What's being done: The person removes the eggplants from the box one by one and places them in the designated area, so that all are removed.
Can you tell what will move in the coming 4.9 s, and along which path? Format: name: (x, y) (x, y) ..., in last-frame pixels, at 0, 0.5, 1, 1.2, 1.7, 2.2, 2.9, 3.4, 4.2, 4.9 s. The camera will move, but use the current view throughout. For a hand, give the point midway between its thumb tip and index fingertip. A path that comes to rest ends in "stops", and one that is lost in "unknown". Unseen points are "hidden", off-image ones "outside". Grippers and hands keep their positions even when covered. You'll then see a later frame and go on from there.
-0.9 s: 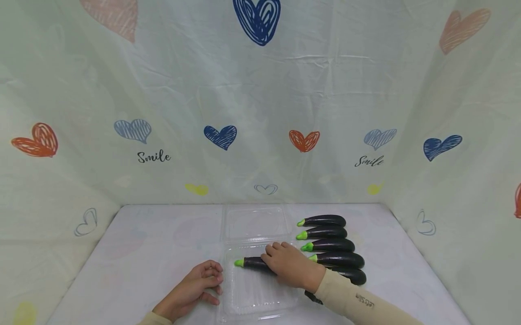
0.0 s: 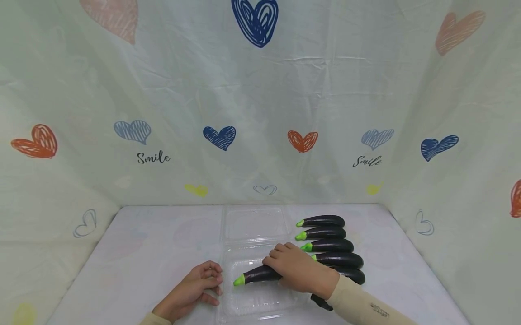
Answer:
dark purple eggplant with green stem: (265, 274) (278, 269) (299, 265) (310, 264) (335, 268) (338, 277) (343, 286) (340, 293) stops
right hand: (271, 277) (284, 273) (305, 270) (315, 269) (338, 274) (344, 286) (348, 297) stops

